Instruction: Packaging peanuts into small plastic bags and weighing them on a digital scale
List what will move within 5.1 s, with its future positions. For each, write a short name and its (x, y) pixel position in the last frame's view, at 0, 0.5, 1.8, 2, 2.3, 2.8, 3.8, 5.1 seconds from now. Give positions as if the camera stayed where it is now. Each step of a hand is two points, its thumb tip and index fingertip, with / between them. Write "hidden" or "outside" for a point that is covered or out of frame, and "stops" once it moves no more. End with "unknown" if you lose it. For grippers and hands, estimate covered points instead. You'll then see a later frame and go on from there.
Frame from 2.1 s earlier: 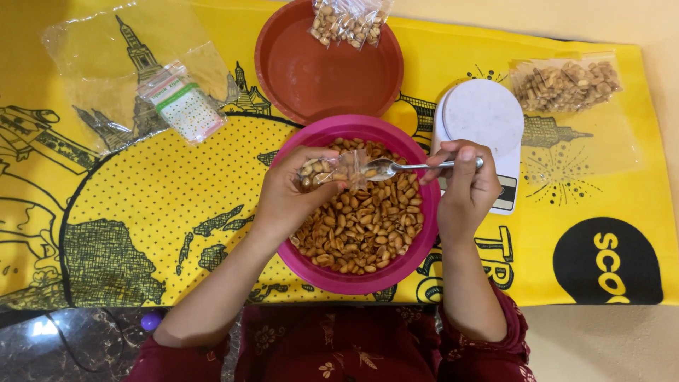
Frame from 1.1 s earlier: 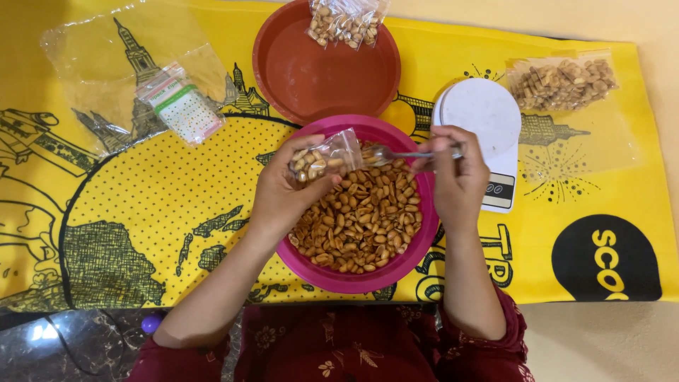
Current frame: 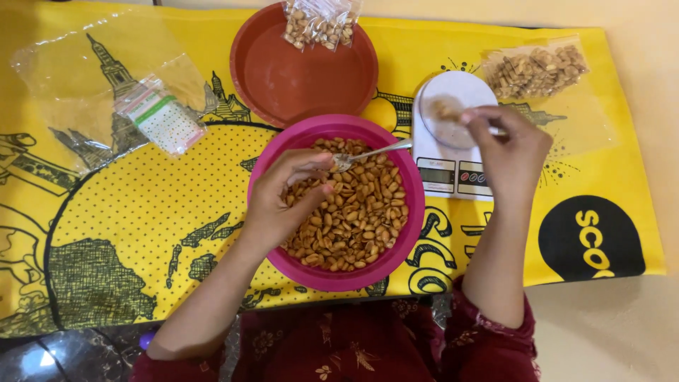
small zip bag of peanuts: (449, 114) (458, 114) (456, 116) (456, 116) (455, 115) (455, 114) (488, 108) (491, 89)
left hand: (330, 187)/(328, 153) (325, 177)/(328, 154) (325, 179)/(332, 165) (331, 182)/(340, 175) (351, 149)/(356, 148) (223, 54)/(234, 52) (291, 89)/(296, 88) (326, 88)/(346, 73)
right hand: (466, 116)/(471, 113) (482, 107)/(473, 109) (481, 123)/(485, 117) (473, 128)/(479, 119) (465, 136)/(471, 128) (454, 142)/(464, 127) (515, 110)/(515, 108) (511, 78)/(514, 77)

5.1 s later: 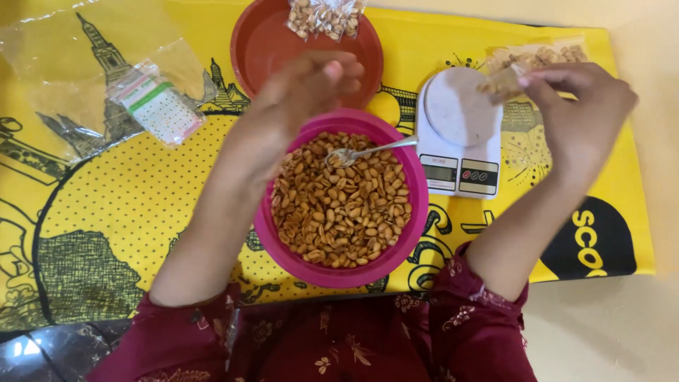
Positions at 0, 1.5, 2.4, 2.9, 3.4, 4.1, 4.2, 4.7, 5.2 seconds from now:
small zip bag of peanuts: (503, 85) (471, 112) (473, 99) (416, 161) (400, 118) (400, 130) (401, 130) (401, 121) (398, 106)
left hand: (344, 77)/(361, 62) (295, 63)/(314, 47) (283, 58)/(300, 40) (404, 189)/(417, 124) (396, 154)/(393, 114) (393, 155)/(396, 134) (393, 156)/(397, 133) (394, 150)/(393, 139) (397, 142)/(397, 114)
right hand: (523, 74)/(526, 73) (505, 136)/(518, 114) (485, 117)/(479, 120) (450, 136)/(452, 131) (398, 146)/(402, 121) (403, 157)/(397, 115) (402, 157)/(400, 115) (406, 161)/(409, 115) (404, 152)/(406, 118)

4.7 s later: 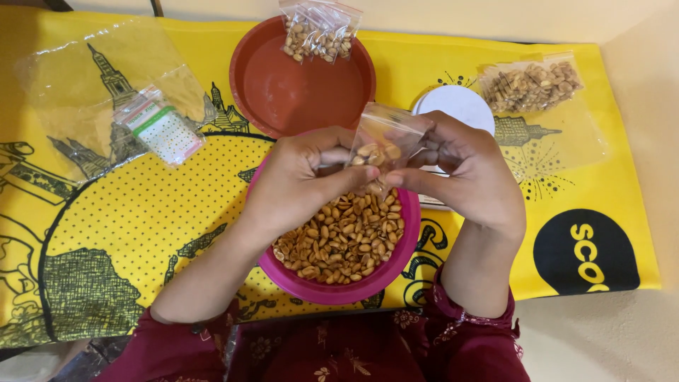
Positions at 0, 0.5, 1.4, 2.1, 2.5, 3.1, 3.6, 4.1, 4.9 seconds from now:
small zip bag of peanuts: (383, 143) (380, 130) (387, 150) (389, 149) (391, 152) (393, 151) (393, 149) (388, 152) (381, 156)
left hand: (376, 172)/(374, 161) (377, 164)/(378, 137) (381, 166)/(386, 171) (382, 168)/(387, 164) (382, 178)/(390, 157) (381, 175)/(392, 163) (382, 176)/(376, 159) (382, 177)/(384, 154) (372, 166)/(379, 134)
right hand: (389, 181)/(391, 137) (387, 172)/(388, 140) (389, 166)/(391, 147) (389, 163)/(391, 120) (387, 159)/(397, 121) (389, 158)/(396, 118) (382, 172)/(397, 108) (395, 151)/(415, 105) (390, 158)/(405, 116)

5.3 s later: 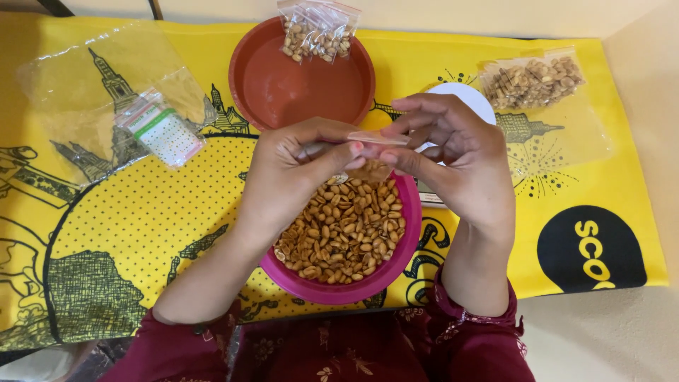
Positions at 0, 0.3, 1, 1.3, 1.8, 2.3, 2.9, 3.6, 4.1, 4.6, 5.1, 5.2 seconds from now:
small zip bag of peanuts: (375, 155) (374, 148) (368, 154) (368, 153) (366, 154) (372, 151) (377, 153) (378, 151) (366, 152) (361, 156) (364, 155) (364, 151)
left hand: (359, 152)/(366, 138) (366, 153)/(368, 138) (364, 153)/(364, 145) (363, 152)/(365, 146) (359, 149)/(365, 142) (362, 152)/(357, 145) (362, 151)/(361, 149) (361, 149)/(365, 145) (348, 142)/(355, 141) (348, 143)/(351, 140) (346, 139)/(355, 131) (338, 134)/(346, 125)
right hand: (383, 153)/(396, 110) (378, 147)/(387, 114) (372, 152)/(392, 134) (371, 160)/(392, 100) (383, 147)/(413, 109) (377, 144)/(403, 103) (370, 150)/(403, 88) (366, 144)/(407, 76) (390, 136)/(437, 62) (377, 141)/(431, 67) (391, 134)/(431, 62) (379, 145)/(419, 57)

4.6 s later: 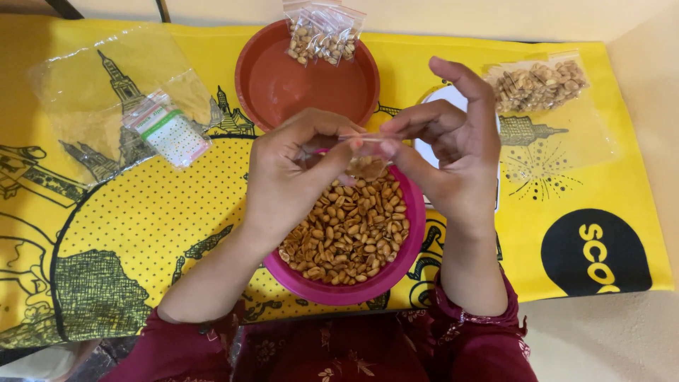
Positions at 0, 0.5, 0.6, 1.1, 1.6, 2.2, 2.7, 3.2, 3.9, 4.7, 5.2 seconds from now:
small zip bag of peanuts: (367, 156) (370, 155) (370, 151) (382, 122) (374, 115) (457, 55) (585, 66) (570, 76) stops
small zip bag of peanuts: hidden hidden hidden hidden hidden hidden hidden hidden (343, 38) (438, 63) (463, 131)
left hand: (353, 144)/(356, 140) (351, 140)/(361, 132) (344, 135)/(352, 126) (370, 157)/(364, 129) (372, 151)/(364, 122) (354, 134)/(348, 84) (309, 101)/(306, 70) (300, 96)/(298, 67) (218, 86)/(242, 121) (205, 79)/(226, 96) (224, 94)/(246, 113)
right hand: (382, 142)/(436, 69) (396, 135)/(436, 64) (384, 146)/(425, 59) (375, 156)/(395, 77) (375, 158)/(389, 86) (474, 92)/(491, 56) (605, 72)/(602, 72) (607, 77)/(597, 74) (369, 42)/(351, 20) (453, 46)/(456, 52) (495, 128)/(489, 125)

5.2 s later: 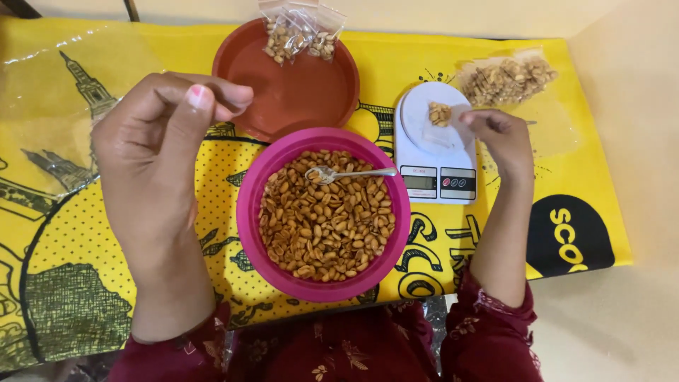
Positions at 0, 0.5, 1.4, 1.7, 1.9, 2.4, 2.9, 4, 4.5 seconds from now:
small zip bag of peanuts: (438, 122) (438, 122) (438, 122) (440, 122) (440, 121) (439, 121) (445, 126) (376, 147) (379, 134)
left hand: (203, 88)/(226, 108) (196, 91)/(212, 111) (207, 91)/(219, 109) (212, 87)/(226, 103) (224, 84)/(235, 102) (237, 85)/(246, 102) (277, 110)/(288, 113) (369, 172)/(365, 137) (379, 168)/(373, 144)
right hand: (469, 120)/(463, 117) (521, 113)/(506, 121) (448, 142)/(454, 125) (431, 151)/(439, 128) (432, 153)/(440, 129) (434, 156)/(437, 142) (461, 128)/(465, 124) (368, 167)/(372, 141) (372, 159)/(377, 154)

